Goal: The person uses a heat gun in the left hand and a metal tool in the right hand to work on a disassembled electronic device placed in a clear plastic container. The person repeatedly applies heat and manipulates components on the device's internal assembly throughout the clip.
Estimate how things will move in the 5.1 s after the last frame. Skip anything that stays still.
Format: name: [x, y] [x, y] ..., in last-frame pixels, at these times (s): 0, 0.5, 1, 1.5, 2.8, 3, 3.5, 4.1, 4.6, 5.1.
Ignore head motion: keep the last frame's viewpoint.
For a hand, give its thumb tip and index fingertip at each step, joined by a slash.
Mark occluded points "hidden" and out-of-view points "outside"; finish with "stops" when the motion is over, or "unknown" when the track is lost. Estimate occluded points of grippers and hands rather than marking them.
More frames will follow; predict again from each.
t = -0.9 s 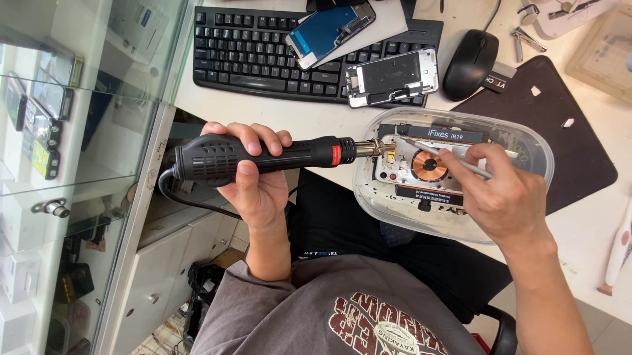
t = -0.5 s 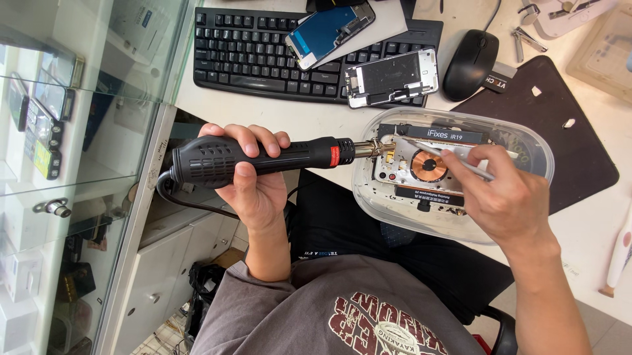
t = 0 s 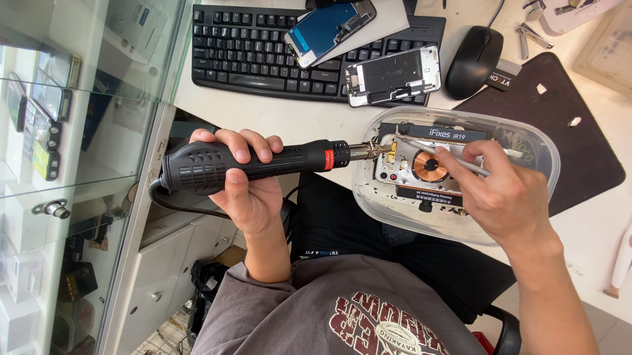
black heat gun: [265, 163] [264, 164] [264, 165] [268, 164] [322, 197] [323, 191] [326, 200] [330, 204] [327, 211] [326, 208]
slim silver metal tool: [442, 155] [446, 153] [450, 158] [492, 203] [521, 229] [509, 222] [509, 209] [505, 209] [490, 212] [488, 212]
left hand: [237, 172]/[214, 142] [238, 173]/[215, 144] [238, 176]/[216, 145] [239, 173]/[217, 141] [310, 217]/[280, 162] [315, 214]/[284, 157] [318, 220]/[287, 159] [337, 216]/[307, 166] [336, 223]/[302, 175] [336, 221]/[304, 174]
right hand: [460, 170]/[436, 152] [467, 166]/[441, 150] [460, 167]/[451, 150] [502, 212]/[523, 211] [523, 231]/[534, 224] [517, 230]/[521, 220] [515, 213]/[522, 205] [507, 209]/[509, 202] [499, 220]/[505, 213] [497, 221]/[502, 216]

